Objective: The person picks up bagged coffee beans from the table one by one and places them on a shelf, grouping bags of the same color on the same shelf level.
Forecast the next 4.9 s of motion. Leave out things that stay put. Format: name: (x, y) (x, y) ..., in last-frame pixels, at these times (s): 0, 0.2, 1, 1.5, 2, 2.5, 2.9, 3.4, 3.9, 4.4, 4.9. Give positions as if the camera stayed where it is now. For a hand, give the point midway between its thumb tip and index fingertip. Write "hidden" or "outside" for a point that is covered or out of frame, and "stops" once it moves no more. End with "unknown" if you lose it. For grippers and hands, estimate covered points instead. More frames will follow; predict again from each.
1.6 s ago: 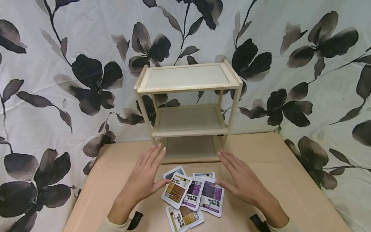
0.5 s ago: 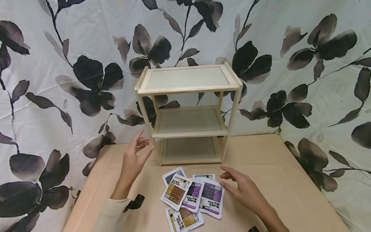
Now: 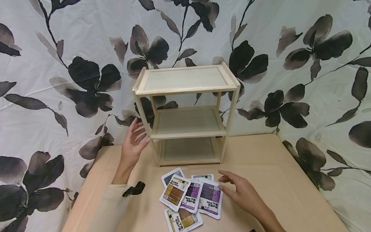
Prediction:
purple and white coffee bag: (191, 196) (191, 196) (191, 196) (191, 196) (191, 196) (191, 197) (196, 194) (197, 193) (198, 195) (201, 193) (204, 190)
right hand: (223, 179) (223, 181) (219, 187) (211, 192) (205, 195) (201, 196) (206, 193) (206, 193) (206, 194) (211, 193) (214, 187)

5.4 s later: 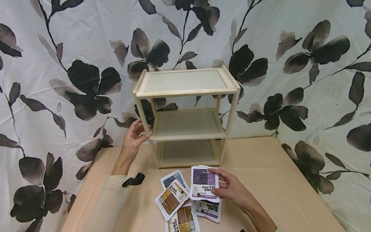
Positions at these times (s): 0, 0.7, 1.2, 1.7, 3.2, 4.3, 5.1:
purple and white coffee bag: (205, 184) (204, 172) (206, 161) (209, 152) (216, 107) (213, 80) (212, 69)
right hand: (215, 181) (215, 170) (218, 159) (221, 149) (231, 104) (227, 76) (223, 64)

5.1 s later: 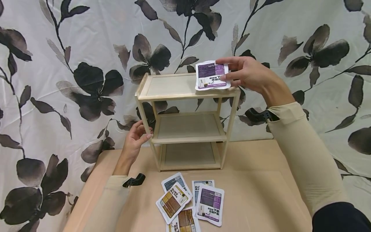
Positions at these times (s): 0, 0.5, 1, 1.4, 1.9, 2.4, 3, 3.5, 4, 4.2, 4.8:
purple and white coffee bag: (212, 75) (208, 80) stops
right hand: (223, 70) (219, 74) (225, 73) (228, 72) (227, 89) (219, 114) (217, 132) (212, 149) (211, 161) (212, 167) (214, 178)

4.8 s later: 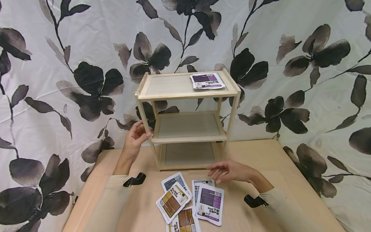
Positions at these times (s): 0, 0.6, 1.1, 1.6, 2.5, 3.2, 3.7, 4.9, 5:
purple and white coffee bag: (210, 204) (210, 204) (209, 204) (210, 202) (210, 204) (211, 201) (211, 198) (207, 176) (207, 175)
right hand: (217, 176) (220, 185) (219, 190) (217, 187) (217, 194) (217, 196) (217, 192) (215, 170) (215, 169)

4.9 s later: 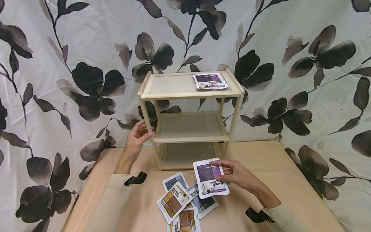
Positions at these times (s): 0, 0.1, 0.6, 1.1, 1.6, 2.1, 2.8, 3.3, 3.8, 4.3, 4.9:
purple and white coffee bag: (211, 178) (210, 177) (209, 172) (206, 164) (203, 151) (197, 143) (191, 134) (188, 122) (186, 113) (184, 97) (181, 85)
right hand: (218, 172) (218, 171) (217, 164) (215, 156) (213, 143) (208, 135) (202, 122) (201, 112) (199, 102) (197, 87) (194, 75)

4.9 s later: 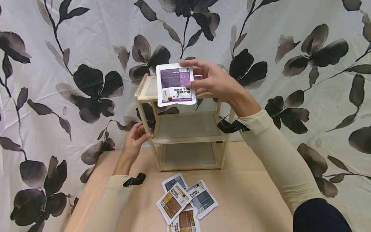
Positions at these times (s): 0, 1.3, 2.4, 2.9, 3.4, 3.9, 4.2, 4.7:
purple and white coffee bag: (176, 84) (171, 80) (168, 83) stops
right hand: (188, 74) (185, 70) (191, 75) (190, 90) (192, 106) (191, 124) (190, 131) (189, 144)

